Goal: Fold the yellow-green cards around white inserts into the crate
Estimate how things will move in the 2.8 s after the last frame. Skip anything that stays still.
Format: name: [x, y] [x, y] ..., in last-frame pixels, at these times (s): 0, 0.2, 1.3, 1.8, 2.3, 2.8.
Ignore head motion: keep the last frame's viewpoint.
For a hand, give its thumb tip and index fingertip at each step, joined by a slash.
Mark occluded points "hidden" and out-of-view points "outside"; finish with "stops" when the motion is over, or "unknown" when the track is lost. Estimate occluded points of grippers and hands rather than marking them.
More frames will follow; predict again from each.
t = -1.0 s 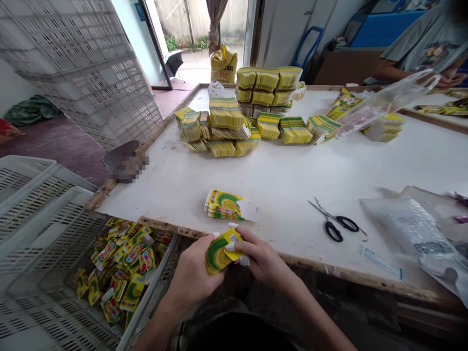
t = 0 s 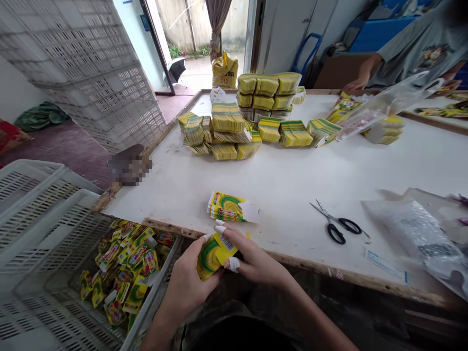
yellow-green card box: [230, 207] [230, 207] [230, 207] [227, 205] [192, 241] [213, 230]
left hand: [215, 264]/[209, 237] [215, 266]/[211, 239] [210, 260]/[201, 236] [176, 247]/[169, 238] [178, 238]/[205, 225] [204, 229]/[211, 223]
right hand: [223, 266]/[217, 229] [223, 264]/[218, 228] [225, 245]/[223, 219] [245, 218]/[236, 204] [205, 265]/[215, 237] [218, 254]/[223, 236]

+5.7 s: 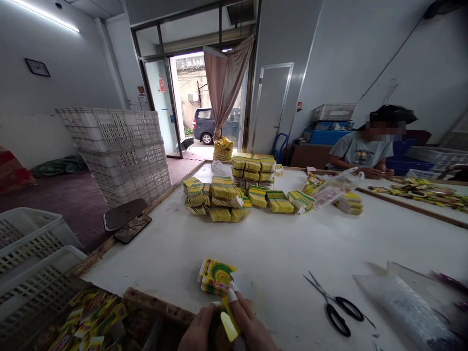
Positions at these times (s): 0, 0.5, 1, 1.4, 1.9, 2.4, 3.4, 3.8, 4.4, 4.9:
yellow-green card box: [227, 322] [221, 326] [138, 319] outside stops
yellow-green card box: [220, 275] [220, 275] [221, 275] [218, 276] [193, 315] [215, 299] [223, 306] [226, 310] [224, 322] [224, 312]
right hand: [231, 332]/[228, 292] [233, 347]/[228, 333] [239, 292]/[232, 275] [235, 295]/[232, 273] outside/[211, 316] [225, 319]/[224, 306] [238, 310]/[222, 305] [243, 304]/[251, 279] [237, 306]/[226, 309] [242, 307]/[234, 318]

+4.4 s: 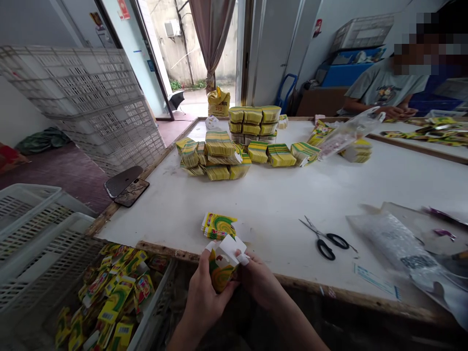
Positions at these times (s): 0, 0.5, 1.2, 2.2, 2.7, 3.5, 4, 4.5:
yellow-green card box: [221, 225] [221, 225] [221, 225] [221, 225] [221, 225] [191, 259] [217, 254] [211, 258]
left hand: [232, 280]/[212, 247] [230, 268]/[208, 242] [226, 265]/[219, 256] [219, 270]/[219, 246] [140, 274]/[119, 275] [170, 265]/[197, 247] [205, 260]/[206, 252] [204, 258]/[201, 251]
right hand: [237, 250]/[227, 252] [241, 251]/[234, 258] [229, 266]/[223, 253] [232, 269]/[219, 259] [239, 238]/[230, 225] [200, 298]/[206, 265] [226, 255]/[230, 259] [222, 266]/[224, 269]

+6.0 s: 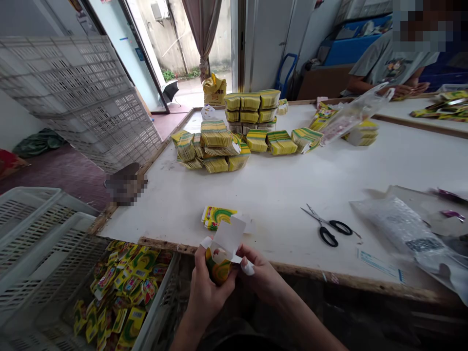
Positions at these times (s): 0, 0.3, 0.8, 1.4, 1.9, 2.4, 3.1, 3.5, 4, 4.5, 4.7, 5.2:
left hand: [231, 268]/[210, 241] [231, 270]/[221, 251] [225, 271]/[223, 249] [216, 270]/[211, 246] [215, 264]/[211, 241] [215, 268]/[212, 242] [209, 253]/[197, 240] [215, 250]/[207, 242] [222, 259]/[214, 251] [217, 256]/[209, 248] stops

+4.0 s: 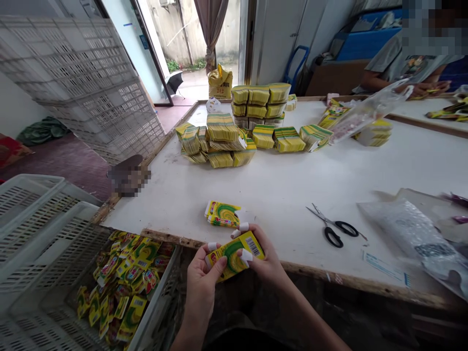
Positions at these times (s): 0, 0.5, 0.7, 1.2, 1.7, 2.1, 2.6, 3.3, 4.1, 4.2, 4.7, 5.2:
yellow-green card box: [234, 254] [230, 249] [228, 248] [225, 249] [111, 274] hidden hidden hidden hidden hidden hidden hidden
yellow-green card box: [225, 214] [225, 214] [225, 214] [225, 214] [223, 214] [224, 215] [191, 261] [215, 266] [233, 256] [232, 260] [231, 257] [243, 263]
left hand: [226, 255]/[218, 246] [221, 251]/[212, 243] [220, 249]/[210, 241] [218, 251]/[210, 243] [115, 270]/[94, 283] [179, 255]/[175, 251] [175, 265]/[198, 243] [176, 263]/[208, 240] [239, 271]/[217, 240] [241, 277]/[219, 243] [239, 273]/[216, 245] [238, 279]/[235, 258]
right hand: [240, 250]/[241, 229] [236, 250]/[238, 220] [245, 242]/[236, 223] [244, 240]/[236, 220] [240, 227]/[234, 218] [241, 227]/[236, 220] [211, 285]/[219, 273] [243, 256]/[236, 265] [243, 246]/[247, 249] [244, 241]/[246, 255] [248, 265]/[234, 259] [232, 263]/[230, 258]

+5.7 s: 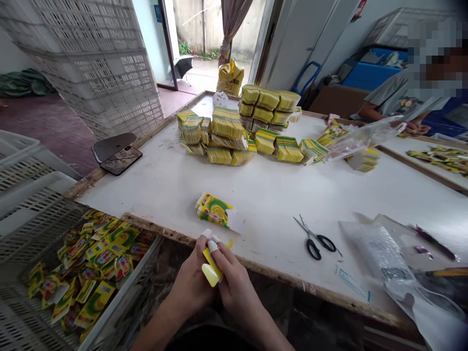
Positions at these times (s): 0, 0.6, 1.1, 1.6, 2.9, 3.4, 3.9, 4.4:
yellow-green card box: [212, 265] [211, 258] [211, 253] hidden hidden hidden hidden hidden
yellow-green card box: [216, 209] [216, 209] [216, 209] [215, 208] [190, 304] [204, 253] [210, 268] [223, 262]
left hand: [219, 266]/[213, 235] [207, 267]/[206, 245] [206, 262]/[200, 239] [161, 249]/[138, 234] [191, 287]/[200, 240] [215, 265]/[194, 236] [217, 276]/[196, 240] [221, 279]/[214, 257]
right hand: [215, 272]/[206, 243] [220, 272]/[211, 260] [218, 266]/[223, 228] [230, 225]/[223, 211] [222, 272]/[209, 284] [225, 272]/[226, 260] [218, 255]/[205, 264] [217, 263]/[218, 257]

